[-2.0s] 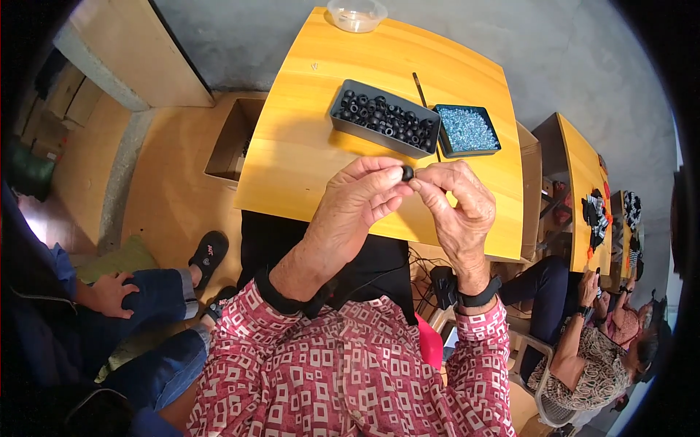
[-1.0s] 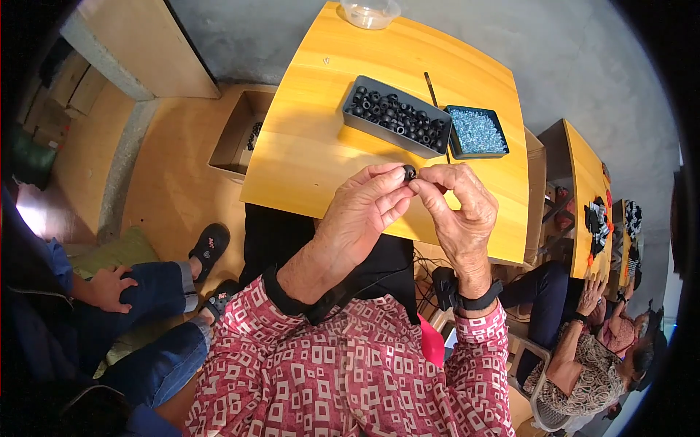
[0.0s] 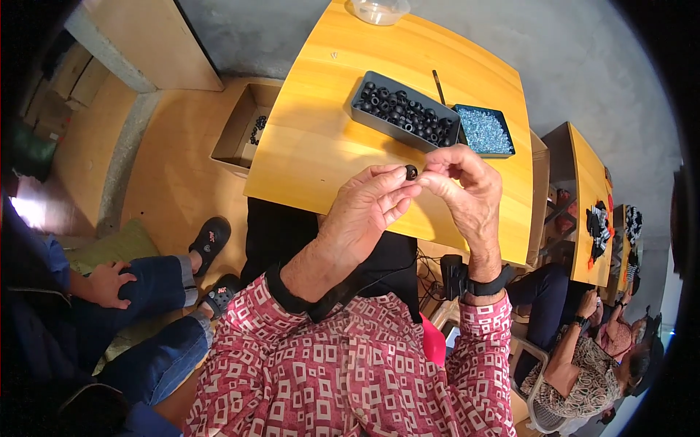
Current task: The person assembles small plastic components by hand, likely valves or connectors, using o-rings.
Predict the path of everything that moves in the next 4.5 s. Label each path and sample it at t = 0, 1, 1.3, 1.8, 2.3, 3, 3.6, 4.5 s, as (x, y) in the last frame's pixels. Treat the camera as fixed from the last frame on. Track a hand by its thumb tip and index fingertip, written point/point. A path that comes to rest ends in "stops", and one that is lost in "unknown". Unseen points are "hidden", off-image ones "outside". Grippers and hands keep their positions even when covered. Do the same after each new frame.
round black plastic shell: (410, 173) (378, 167) (374, 165) (376, 164) (377, 154) (381, 127) (393, 144) (384, 148)
small metal spring: (415, 173) (381, 167) (376, 164) (378, 163) (378, 152) (382, 125) (395, 143) hidden
small black plastic plunger: hidden hidden hidden hidden (412, 113) (416, 128) (421, 148) (397, 143)
left hand: (396, 176)/(399, 167) (366, 171)/(372, 158) (361, 168)/(368, 157) (363, 167)/(371, 156) (364, 158)/(369, 147) (368, 128)/(376, 125) (377, 148)/(381, 137) (368, 156)/(373, 142)
right hand: (421, 180)/(431, 169) (453, 114)/(450, 108) (422, 116)/(419, 110) (415, 125)/(412, 121) (418, 125)/(421, 119) (383, 184)/(369, 166) (425, 156)/(421, 137) (408, 149)/(409, 137)

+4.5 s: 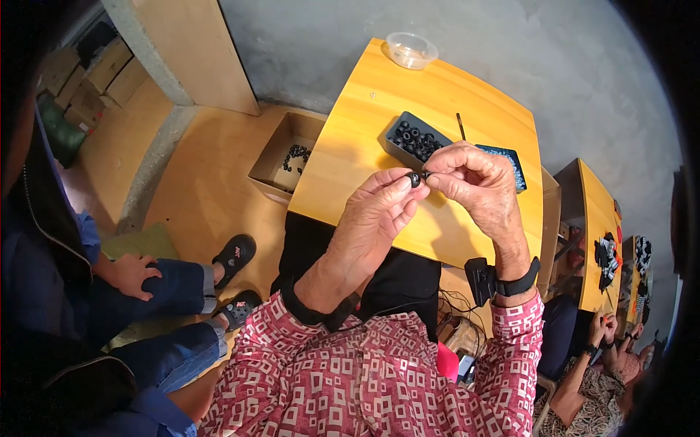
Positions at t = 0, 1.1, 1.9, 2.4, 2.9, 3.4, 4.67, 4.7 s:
small black plastic plunger: (425, 175) (408, 167) (405, 171) (407, 173) (408, 176) stops
left hand: (400, 185)/(405, 174) (392, 177)/(392, 170) (387, 179)/(386, 172) (393, 180)/(398, 170) (398, 181)/(404, 174) (396, 177)/(405, 171) (397, 184)/(389, 157) (397, 184)/(388, 156)
right hand: (434, 181)/(435, 171) (418, 168)/(415, 163) (404, 188)/(412, 168) (407, 189)/(415, 171) stops

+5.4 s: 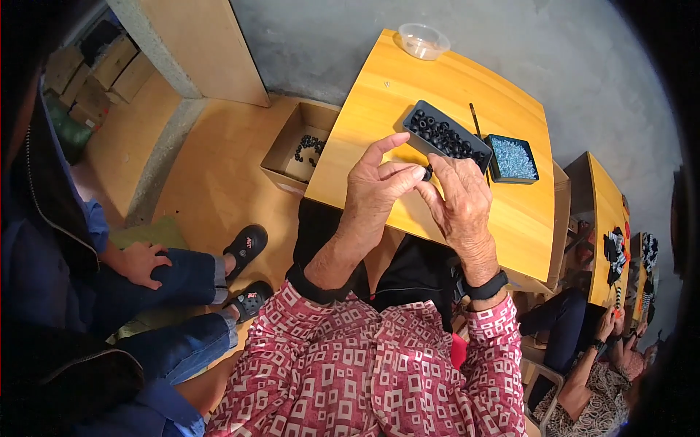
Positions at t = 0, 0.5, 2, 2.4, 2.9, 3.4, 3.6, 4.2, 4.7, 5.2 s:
round black plastic shell: (427, 174) (428, 182) (416, 152) (422, 151) (429, 150) (430, 147) (433, 147) (416, 106) (406, 97) (364, 71)
left hand: (418, 171)/(406, 139) (420, 175)/(409, 143) (407, 150)/(394, 129) (401, 150)/(393, 128) (414, 142)/(399, 121) (401, 141)/(399, 126) (391, 144)/(396, 130) (376, 143)/(394, 137) (382, 146)/(391, 138) (385, 148)/(391, 134)
right hand: (424, 182)/(437, 156) (429, 186)/(436, 166) (415, 164)/(426, 137) (415, 163)/(419, 145) (425, 155)/(440, 126) (423, 156)/(436, 133) (425, 154)/(437, 134) (418, 117)/(426, 97) (414, 109)/(420, 89) (372, 89)/(380, 69)

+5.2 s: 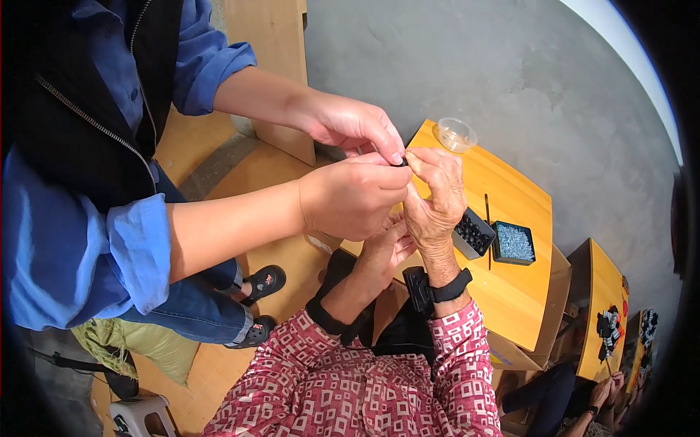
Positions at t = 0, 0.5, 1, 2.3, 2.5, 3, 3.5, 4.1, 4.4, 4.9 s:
round black plastic shell: (402, 162) (380, 174) (380, 174) (380, 174) (380, 174) (380, 174) hidden hidden hidden hidden
left hand: (404, 220)/(410, 210) (403, 219)/(409, 212) (405, 220)/(411, 214) (391, 217)/(403, 214) (389, 219)/(401, 211) (388, 220)/(401, 202) (376, 206)/(384, 199) (437, 212)/(440, 205) (437, 217)/(442, 212) (459, 214)/(458, 212)
right hand: (404, 173)/(412, 160) (402, 154)/(413, 136) (424, 191)/(425, 181) (425, 215)/(426, 208) (428, 215)/(429, 209) (428, 211)/(429, 202) (464, 212)/(462, 200) (518, 254)/(515, 251) (515, 266)/(513, 262) (496, 243)/(499, 229)

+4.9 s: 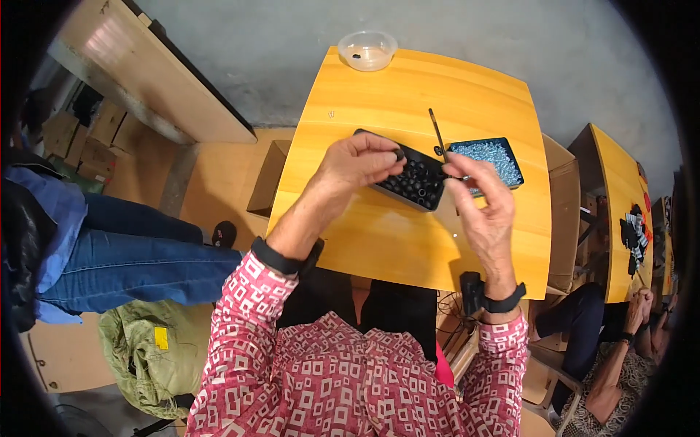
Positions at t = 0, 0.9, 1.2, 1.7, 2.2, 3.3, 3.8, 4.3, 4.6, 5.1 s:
round black plastic shell: (399, 154) (389, 202) (376, 199) (365, 191) (385, 197) (410, 200) (410, 199) (411, 199) (411, 198) (417, 199)
left hand: (390, 156)/(391, 151) (380, 203)/(388, 195) (367, 198)/(374, 188) (358, 193)/(365, 183) (377, 197)/(384, 187) (402, 198)/(409, 192) unknown
right hand: (452, 184)/(451, 162) (406, 214)/(411, 194) (498, 174)/(500, 166) (486, 165)/(487, 157) (488, 169)/(489, 165) (479, 174)/(482, 169) (484, 174)/(485, 170) (478, 177)/(480, 168) (479, 167)/(483, 168) (488, 165)/(486, 163)

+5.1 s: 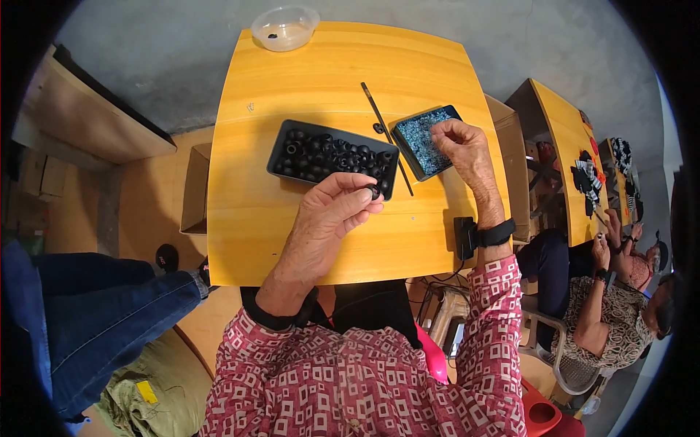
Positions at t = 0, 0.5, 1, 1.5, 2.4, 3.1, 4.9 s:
right hand: (437, 135)/(435, 134) (434, 138)/(434, 130) (419, 122)/(426, 118) (411, 131)/(418, 125) (417, 135)/(416, 126) (427, 135)/(424, 124) (420, 134)/(420, 126)

